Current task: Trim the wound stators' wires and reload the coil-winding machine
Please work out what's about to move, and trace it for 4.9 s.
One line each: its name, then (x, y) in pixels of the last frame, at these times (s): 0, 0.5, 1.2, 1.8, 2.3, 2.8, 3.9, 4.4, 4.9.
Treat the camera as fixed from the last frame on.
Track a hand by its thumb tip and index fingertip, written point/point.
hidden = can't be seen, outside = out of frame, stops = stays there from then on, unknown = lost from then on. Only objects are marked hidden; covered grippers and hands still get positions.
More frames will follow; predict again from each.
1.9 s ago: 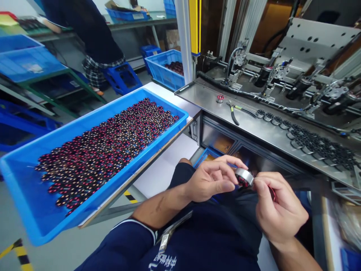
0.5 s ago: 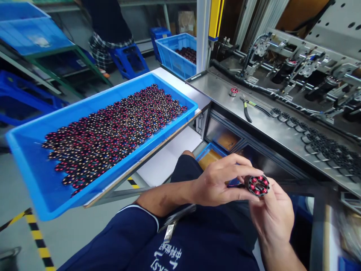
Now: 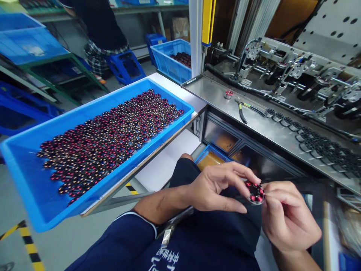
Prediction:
wound stator with red wire: (255, 193) (259, 191) (257, 204) (263, 201) (262, 194) (264, 182) (259, 171) (268, 182) (259, 183)
left hand: (247, 219)/(252, 193) (261, 198)/(259, 188) (259, 183)/(265, 201) (264, 173)/(279, 223) (257, 166)/(272, 192) (263, 206)/(258, 168) (258, 181)/(260, 163) (254, 194)/(258, 150) (268, 204)/(271, 176)
right hand: (265, 197)/(265, 199) (269, 204)/(279, 195) (278, 203)/(275, 202) (288, 198)/(286, 201) (286, 193)/(287, 198) (286, 183)/(286, 191) (264, 183)/(255, 194) (261, 190)/(263, 177) (261, 200)/(275, 188)

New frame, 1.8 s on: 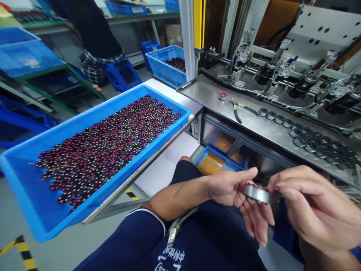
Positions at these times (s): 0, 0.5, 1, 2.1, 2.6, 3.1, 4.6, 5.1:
wound stator with red wire: (257, 193) (256, 187) (257, 176) (252, 166) (262, 176) (253, 177) (217, 165) (197, 148)
left hand: (256, 167)/(273, 213) (250, 161)/(265, 185) (257, 198)/(251, 163) (251, 175)/(253, 158) (248, 188)/(250, 146) (262, 196)/(264, 169) (221, 180)/(226, 161) (200, 152)/(202, 145)
right hand: (279, 189)/(277, 191) (278, 184)/(278, 188) (277, 175)/(277, 182) (257, 177)/(250, 188) (255, 184)/(257, 171) (256, 194)/(268, 181) (251, 135)/(254, 132) (233, 113)/(239, 108)

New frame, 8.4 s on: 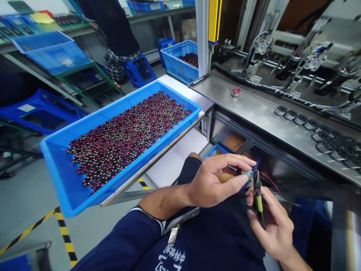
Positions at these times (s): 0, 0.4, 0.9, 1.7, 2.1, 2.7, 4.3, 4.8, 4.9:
wound stator with red wire: (246, 175) (248, 183) (249, 180) (246, 178) (242, 176) (243, 178) (203, 165) (130, 137) (148, 134)
green and black wire cutters: (258, 197) (256, 200) (268, 201) (267, 214) (265, 212) (265, 212) hidden hidden hidden
left hand: (247, 181)/(253, 173) (249, 190)/(256, 182) (248, 192)/(259, 170) (241, 184)/(251, 176) (239, 183)/(246, 171) (238, 184)/(251, 172) (199, 183)/(206, 152) (137, 143)/(138, 126) (149, 139)/(153, 125)
right hand: (250, 210)/(255, 188) (249, 212)/(256, 191) (261, 218)/(268, 191) (266, 244)/(259, 205) (263, 245)/(256, 205) (263, 240)/(256, 203) unknown

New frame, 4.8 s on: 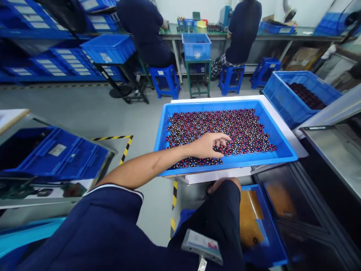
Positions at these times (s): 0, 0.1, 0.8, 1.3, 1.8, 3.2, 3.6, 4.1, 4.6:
wound stator with red wire: (220, 148) (230, 151) hidden hidden hidden hidden hidden hidden hidden
left hand: (223, 157)/(232, 143) (228, 156)/(239, 146) (360, 170)/outside outside unknown

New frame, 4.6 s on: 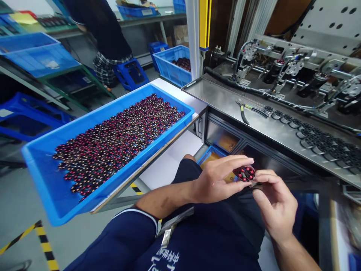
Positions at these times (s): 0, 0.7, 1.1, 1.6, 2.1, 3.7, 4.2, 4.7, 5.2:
wound stator with red wire: (246, 175) (245, 177) (242, 173) (240, 172) (242, 176) (252, 182) (258, 184) (254, 176) (254, 179)
left hand: (251, 186)/(256, 163) (249, 184)/(255, 167) (247, 181)/(252, 163) (246, 185)/(250, 162) (248, 187)/(253, 165) (261, 202)/(264, 182) (270, 204)/(272, 177) (251, 180)/(261, 173) (243, 189)/(243, 170)
right hand: (250, 188)/(255, 184) (254, 179)/(256, 181) (254, 175)/(256, 173) (252, 178)/(251, 173) (257, 178)/(255, 183) (259, 191)/(258, 197) (271, 188)/(271, 189) (267, 181)/(266, 183) (267, 180)/(265, 184)

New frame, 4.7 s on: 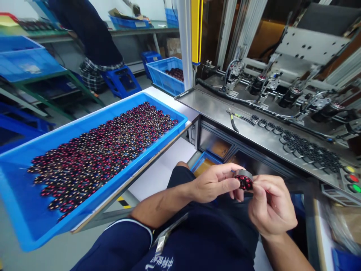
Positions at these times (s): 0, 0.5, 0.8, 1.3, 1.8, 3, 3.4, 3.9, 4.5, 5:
wound stator with red wire: (243, 180) (243, 182) (245, 184) (245, 187) (243, 188) (245, 188) (244, 181) (250, 178) (253, 178) (251, 190)
left hand: (240, 184)/(249, 177) (233, 192)/(232, 175) (242, 189)/(243, 182) (249, 208)/(246, 178) (245, 205)/(247, 182) (245, 194)/(247, 181) (239, 201)/(240, 174) (243, 187)/(253, 177) (248, 188)/(259, 179) (251, 178)/(264, 203)
right hand: (254, 184)/(253, 186) (254, 183)/(253, 187) (257, 191)/(255, 191) (247, 182)/(246, 192) (245, 184)/(245, 191) (252, 196)/(256, 188) (257, 187)/(256, 189) (267, 186)/(267, 186) (274, 190)/(273, 191) (274, 192)/(275, 193)

